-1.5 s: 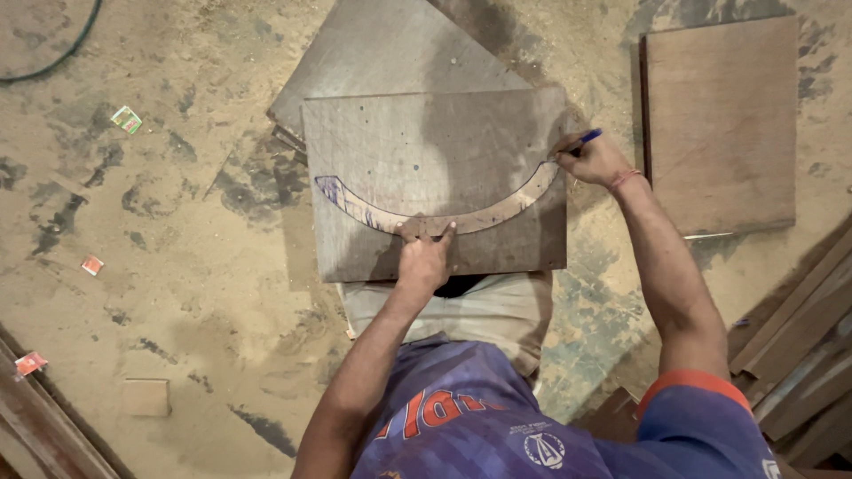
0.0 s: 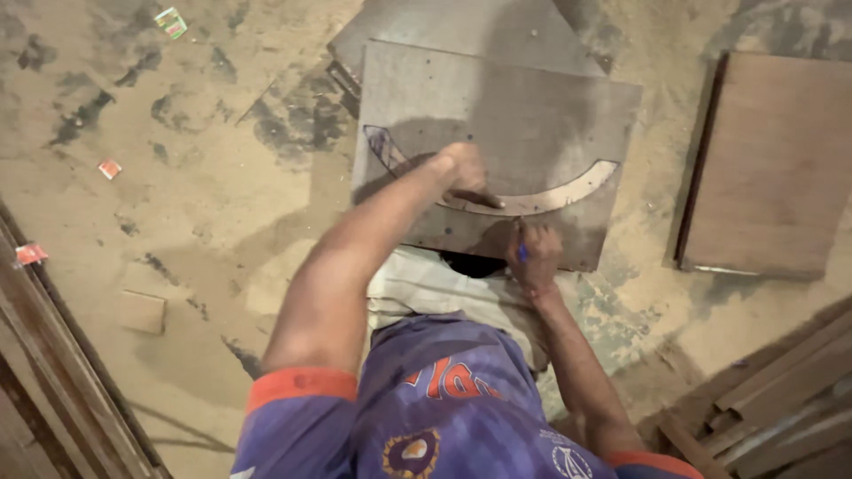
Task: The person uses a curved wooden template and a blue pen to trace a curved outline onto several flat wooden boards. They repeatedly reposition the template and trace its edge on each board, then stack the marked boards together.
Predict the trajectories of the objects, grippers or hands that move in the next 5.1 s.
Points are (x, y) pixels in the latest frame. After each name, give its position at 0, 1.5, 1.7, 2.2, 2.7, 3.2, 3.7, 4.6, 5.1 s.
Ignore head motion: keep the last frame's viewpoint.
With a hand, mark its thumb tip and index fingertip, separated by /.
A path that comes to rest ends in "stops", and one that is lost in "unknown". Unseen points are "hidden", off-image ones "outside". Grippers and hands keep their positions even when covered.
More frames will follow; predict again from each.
curved wooden template: (490, 205) (513, 210) (505, 210) (489, 203) (479, 211) (475, 237) stops
blue pen: (522, 246) (387, 179) (440, 196) (582, 241) (589, 202) (591, 235) (594, 232) (596, 229) (590, 226)
left hand: (495, 209)/(466, 193) (512, 212)/(523, 189) (506, 213)/(523, 190) (468, 205)/(505, 179) (408, 173)/(390, 136) (403, 200)/(379, 169) (402, 199)/(373, 172) (408, 195)/(369, 160) (407, 196)/(381, 175)
right hand: (517, 227)/(520, 224) (383, 169)/(375, 149) (411, 221)/(416, 202) (561, 216)/(569, 209) (582, 187)/(606, 165) (576, 217)/(614, 202) (573, 220)/(609, 200) (572, 216)/(609, 195) (564, 218)/(604, 196)

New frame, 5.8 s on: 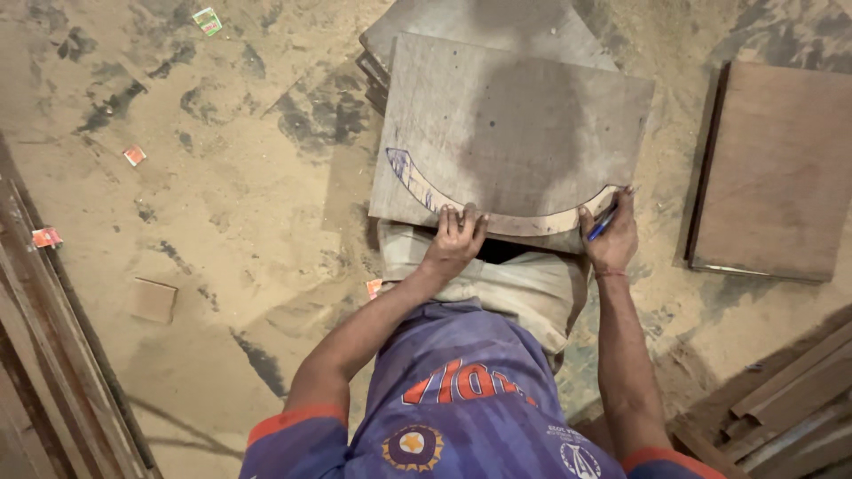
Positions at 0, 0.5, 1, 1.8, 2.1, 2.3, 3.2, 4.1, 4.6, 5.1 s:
curved wooden template: (501, 224) (500, 192) (498, 194) (500, 201) (498, 206) (495, 208) (496, 207) (489, 204) stops
blue pen: (606, 220) (605, 196) (605, 201) (572, 171) (453, 100) (438, 93) (450, 121) (578, 186) (636, 157) (647, 169)
grey-brown wooden board: (511, 144) (515, 110) (514, 118) stops
left hand: (475, 237)/(484, 213) (472, 198)/(486, 174) (498, 236)/(519, 202) (511, 223)/(529, 210) (517, 237)/(529, 218) (521, 232)/(527, 203) (524, 238)/(518, 226) (489, 237)/(516, 213) (483, 246)/(510, 214) (478, 243)/(507, 213)
right hand: (580, 209)/(623, 188) (582, 185)/(618, 170) (582, 189)/(623, 172) (551, 142)/(546, 137) (427, 106)/(424, 103) (415, 102)/(410, 100) (431, 120)/(428, 115) (573, 196)/(568, 190) (624, 169)/(616, 161) (623, 175)/(616, 167)

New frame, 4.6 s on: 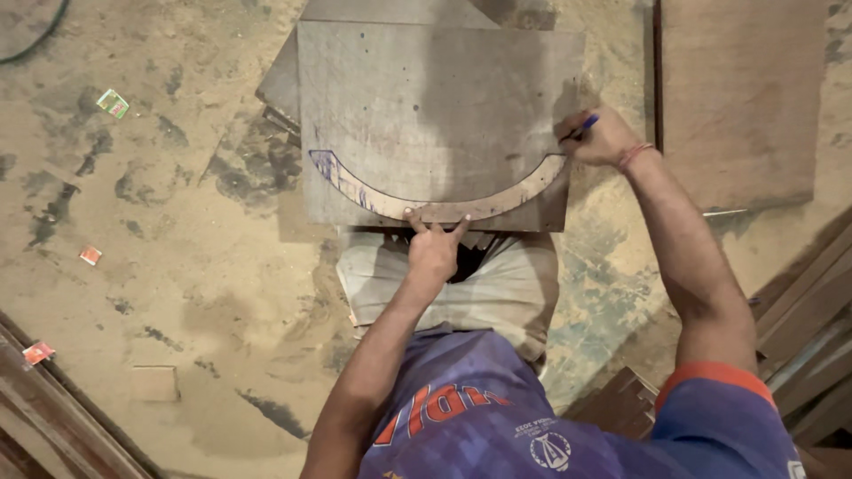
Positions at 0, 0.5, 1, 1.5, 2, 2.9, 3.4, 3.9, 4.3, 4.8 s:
curved wooden template: (439, 212) (436, 212) (439, 210) (442, 209) (447, 204) (448, 208) (455, 208) (478, 212) stops
blue pen: (578, 129) (591, 140) (600, 175) (568, 206) (518, 234) (546, 235) (471, 246) (412, 230) (361, 216) (328, 193)
left hand: (449, 255)/(467, 216) (442, 254)/(464, 216) (434, 224)/(458, 211) (431, 214)/(437, 209) (452, 205)/(452, 206) (476, 215)/(466, 204) (493, 214)/(470, 197) (506, 212)/(489, 194) (506, 220)/(494, 197) (503, 220)/(491, 201)
right hand: (569, 144)/(559, 137) (569, 151)/(561, 145) (576, 163)/(577, 156) (551, 190)/(551, 190) (512, 207)/(516, 195) (531, 215)/(535, 212) (463, 229)/(471, 227) (388, 228)/(390, 219) (350, 201)/(346, 194) (317, 167)/(316, 167)

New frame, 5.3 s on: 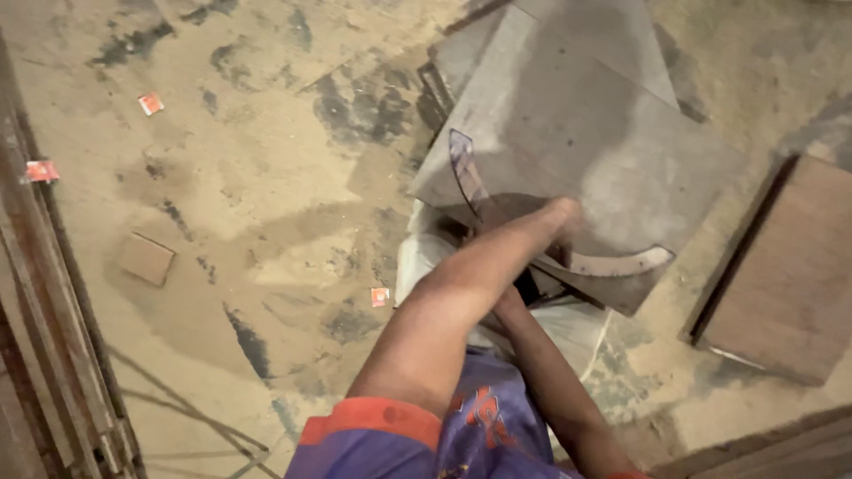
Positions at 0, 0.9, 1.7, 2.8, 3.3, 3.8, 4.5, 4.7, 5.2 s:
curved wooden template: (539, 254) (512, 246) (405, 215) (249, 232) (272, 231) (320, 240) (373, 234) (376, 224) (488, 127)
blue pen: (499, 227) (600, 319) (635, 278) (361, 231) (345, 269) (524, 242) (540, 237) (544, 241) (622, 281)
grey-brown wooden board: (570, 162) (568, 160) (563, 157) (286, 146) (260, 191) stops
grey-brown wooden board: (592, 37) (592, 37) (592, 37) (592, 37) (592, 37) (577, 116) (579, 102) (582, 108) (587, 138)
left hand: (555, 265)/(560, 254) (468, 241)/(486, 227) (401, 260)/(384, 239) (296, 280)/(295, 292) (311, 284)/(307, 291) (341, 283)/(332, 290) (373, 281)/(358, 278) (373, 280)/(358, 274) (458, 168)/(444, 149)
right hand: (470, 245)/(472, 227) (602, 292)/(615, 281) (620, 259)/(624, 259) (315, 222)/(313, 218) (319, 275)/(318, 272) (520, 216)/(530, 194) (526, 218)/(536, 199) (530, 224)/(540, 204) (613, 251)/(646, 236)

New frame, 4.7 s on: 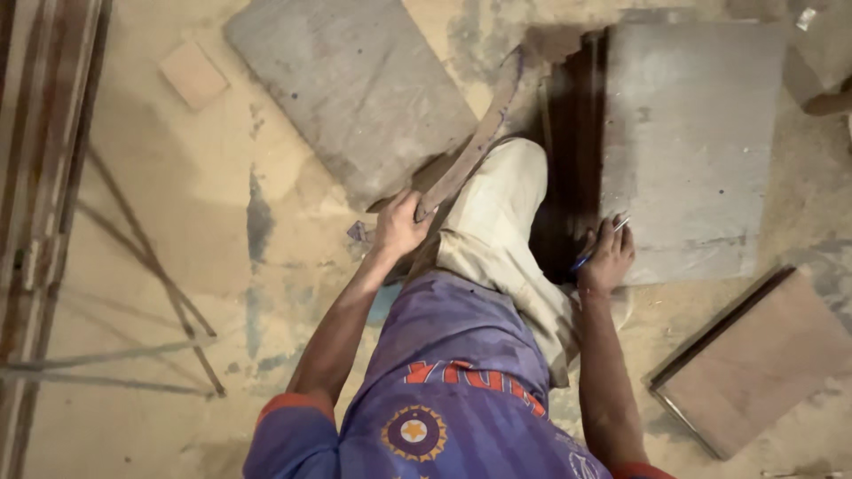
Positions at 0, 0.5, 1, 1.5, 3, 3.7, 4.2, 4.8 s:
curved wooden template: (466, 160) (615, 123) (575, 136) (538, 166) (654, 208) (648, 206) (652, 207) (643, 196)
blue pen: (595, 249) (642, 311) (655, 306) (648, 305) (741, 273) (736, 272) (727, 269) (727, 266)
grey-brown wooden board: (690, 149) (700, 175) (684, 204) (662, 207) (658, 213) (650, 211) stops
left hand: (434, 211)/(422, 199) (566, 147)/(566, 123) (555, 157)/(554, 124) (509, 190)/(509, 160) (619, 100)/(650, 73) (626, 99)/(653, 80) (630, 95)/(657, 71) (618, 95)/(644, 69)
right hand: (590, 229)/(607, 215) (646, 283)/(680, 281) (657, 290)/(689, 307) (649, 291)/(683, 303) (709, 260)/(758, 241) (713, 261)/(740, 244) stops

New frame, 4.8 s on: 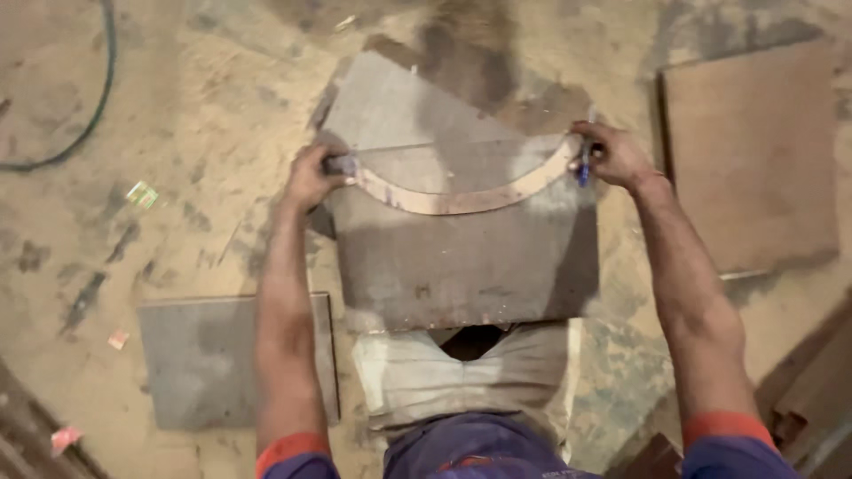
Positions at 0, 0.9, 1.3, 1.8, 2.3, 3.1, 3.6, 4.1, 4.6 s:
curved wooden template: (461, 202) (464, 200) (462, 196) (467, 196) (476, 198) (478, 200) (474, 200) (463, 203) (461, 201)
blue pen: (586, 157) (580, 148) (580, 146) (583, 145) (449, 155) (394, 149) (474, 180) (576, 136) (591, 155)
left hand: (356, 180)/(346, 148) (352, 176)/(361, 164) (499, 228)/(459, 194) (515, 234)/(499, 188) (514, 224)/(486, 209) (515, 219)/(490, 201) (511, 232)/(490, 196) (509, 250)/(500, 198) (496, 243)/(502, 197)
right hand: (570, 163)/(569, 126) (565, 162)/(566, 127) (561, 159)/(564, 123) (565, 156)/(568, 120) (416, 151)/(414, 146) (368, 154)/(365, 148) (456, 192)/(454, 186) (563, 149)/(566, 149) (572, 139)/(567, 127)

